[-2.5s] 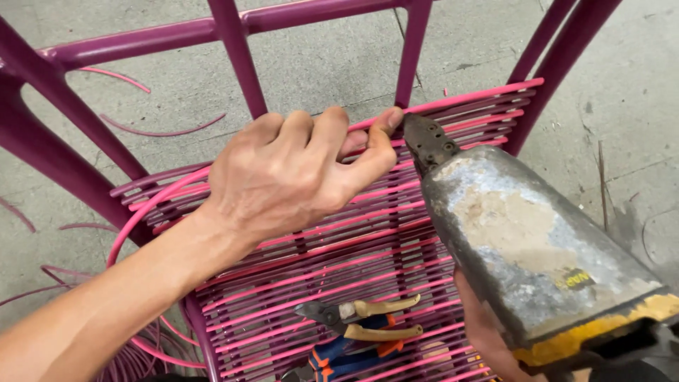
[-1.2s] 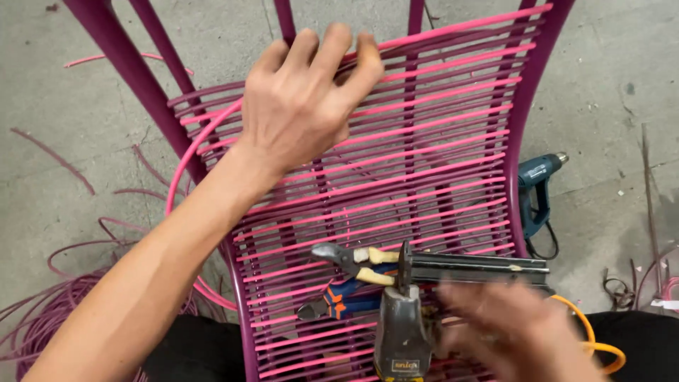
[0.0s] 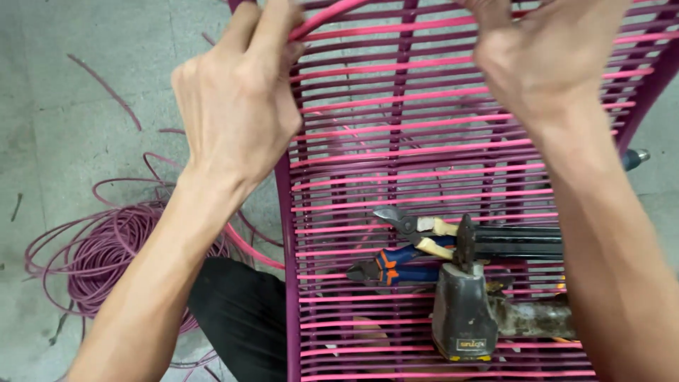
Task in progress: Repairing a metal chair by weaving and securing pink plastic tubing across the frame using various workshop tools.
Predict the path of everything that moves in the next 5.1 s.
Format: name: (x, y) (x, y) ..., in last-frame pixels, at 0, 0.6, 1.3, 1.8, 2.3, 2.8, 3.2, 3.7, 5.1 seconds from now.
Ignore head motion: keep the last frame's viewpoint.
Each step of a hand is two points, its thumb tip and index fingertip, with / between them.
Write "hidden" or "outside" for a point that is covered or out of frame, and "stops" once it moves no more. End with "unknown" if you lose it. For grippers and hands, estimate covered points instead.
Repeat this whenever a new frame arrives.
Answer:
pneumatic staple gun: (488, 297) (488, 297) (488, 297) (488, 297) (488, 297) (488, 297) (488, 297) (502, 244) hidden
pink and purple plastic tubing strands: (313, 21) (242, 107) (339, 13) (201, 32) (198, 37) (210, 41) (210, 36) (201, 37) (203, 43)
left hand: (286, 46)/(291, 3) (329, 35)/outside (332, 29)/outside (334, 1)/(346, 6) outside outside/(356, 15) (362, 0)/(351, 15) outside (337, 6)/outside
right hand: outside/(483, 7) (513, 23)/(510, 41) (493, 30)/outside unknown

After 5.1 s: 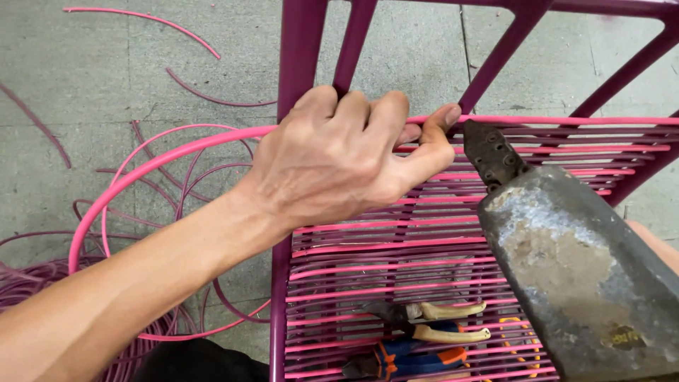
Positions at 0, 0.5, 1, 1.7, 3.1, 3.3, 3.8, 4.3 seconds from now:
pneumatic staple gun: hidden hidden (524, 375) (493, 371) (492, 323) (492, 323) hidden hidden
pink and purple plastic tubing strands: (249, 133) (253, 141) (253, 160) (188, 243) (292, 135) (285, 147) (311, 149) (334, 136)
left hand: (420, 123)/(426, 118) (421, 124)/(426, 118) (415, 131)/(451, 122) (333, 136)/(332, 131) (291, 153)/(323, 105) (300, 152)/(349, 109) (334, 150)/(350, 131) (328, 171)/(363, 131)

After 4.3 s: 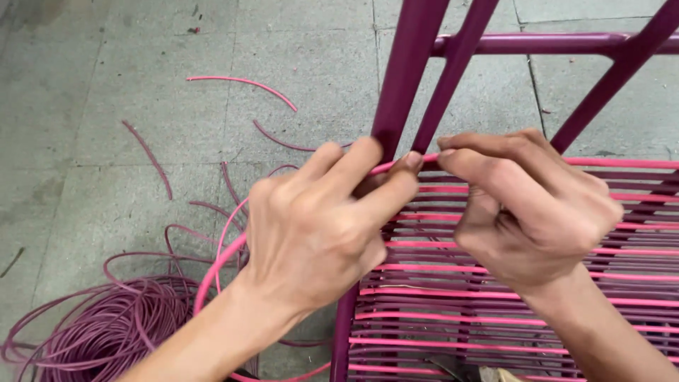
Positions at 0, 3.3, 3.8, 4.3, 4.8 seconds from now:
pneumatic staple gun: hidden hidden hidden (535, 303) (426, 376)
pink and purple plastic tubing strands: (382, 168) (246, 207) (249, 208) (231, 206) (212, 215)
left hand: (376, 201)/(412, 163) (379, 179)/(352, 190) (378, 181)/(356, 191) (372, 179)/(348, 192) (365, 187)/(360, 181)

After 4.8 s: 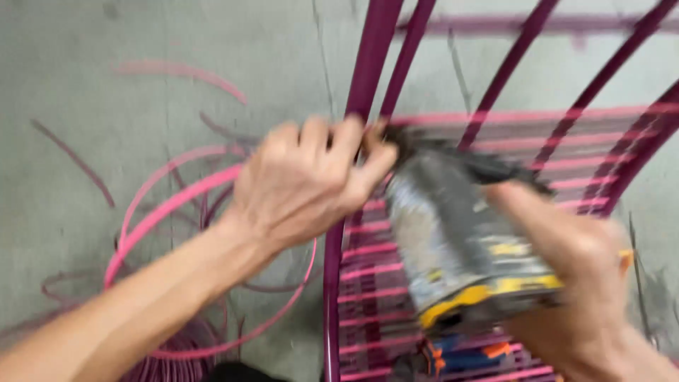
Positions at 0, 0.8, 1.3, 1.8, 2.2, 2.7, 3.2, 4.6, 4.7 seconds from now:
pneumatic staple gun: (467, 233) (521, 321) (538, 350) (543, 368) stops
cream-handled pruning shears: (452, 309) (452, 309) (452, 309) (441, 313) (436, 230) (384, 197) (382, 191) (381, 337) (389, 336)
pink and purple plastic tubing strands: (228, 175) (251, 207) (366, 132) (340, 119) (342, 129) (343, 123) (350, 125) (336, 131) (334, 133)
left hand: (368, 142)/(363, 138) (361, 148)/(387, 127) (361, 141)/(356, 129) (349, 116)/(342, 115) (360, 128)/(346, 127) (363, 120)/(345, 123) (361, 127)/(354, 120) (327, 119)/(307, 87) (333, 115)/(320, 82)

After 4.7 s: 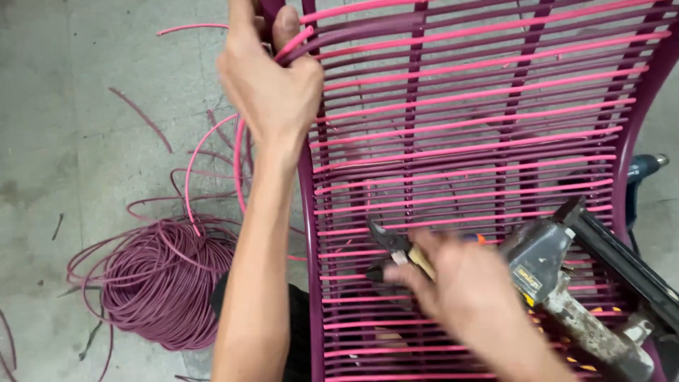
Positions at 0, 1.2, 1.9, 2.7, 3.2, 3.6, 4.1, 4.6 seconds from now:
cream-handled pruning shears: (403, 253) (405, 255) (405, 255) (405, 255) (405, 255) (405, 255) (405, 255) (546, 203)
pink and purple plastic tubing strands: (295, 47) (481, 92) (531, 96) (422, 108) (588, 98) (593, 93) (550, 50) (573, 32)
left hand: (290, 28)/outside (493, 102)/(511, 58) (509, 92)/(514, 89) (552, 110)/(549, 110) (594, 96)/(584, 98) (591, 90)/(575, 97) (545, 49)/(564, 38) (567, 23)/(575, 23)
right hand: (394, 260)/(419, 227) (513, 88)/(509, 80) (562, 88)/(556, 89) (591, 118)/(587, 115) (606, 106)/(593, 93) (604, 105)/(599, 83) (439, 251)/(447, 214) (554, 221)/(524, 189)

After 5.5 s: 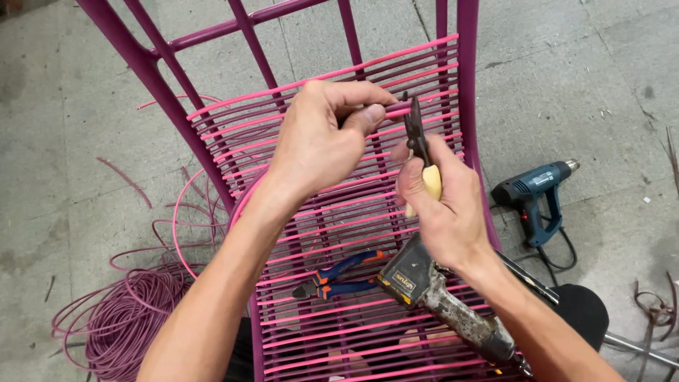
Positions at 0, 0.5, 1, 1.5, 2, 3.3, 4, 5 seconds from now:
cream-handled pruning shears: (422, 159) (356, 249) (336, 291) stops
pink and purple plastic tubing strands: (387, 111) (359, 93) (394, 129) (386, 136) (384, 162) (367, 132) (365, 212) (367, 161)
left hand: (378, 109)/(394, 102) (350, 90)/(360, 96) (380, 119)/(387, 123) (367, 148)/(375, 142) (346, 188)/(364, 177) (330, 146)/(342, 128) (304, 222)/(346, 211) (345, 176)/(359, 163)
right hand: (399, 159)/(396, 155) (347, 266)/(354, 230) (431, 125)/(408, 120) (422, 140)/(410, 129) (441, 185)/(417, 164) (460, 118)/(434, 106) (437, 202)/(378, 191) (407, 181)/(377, 149)

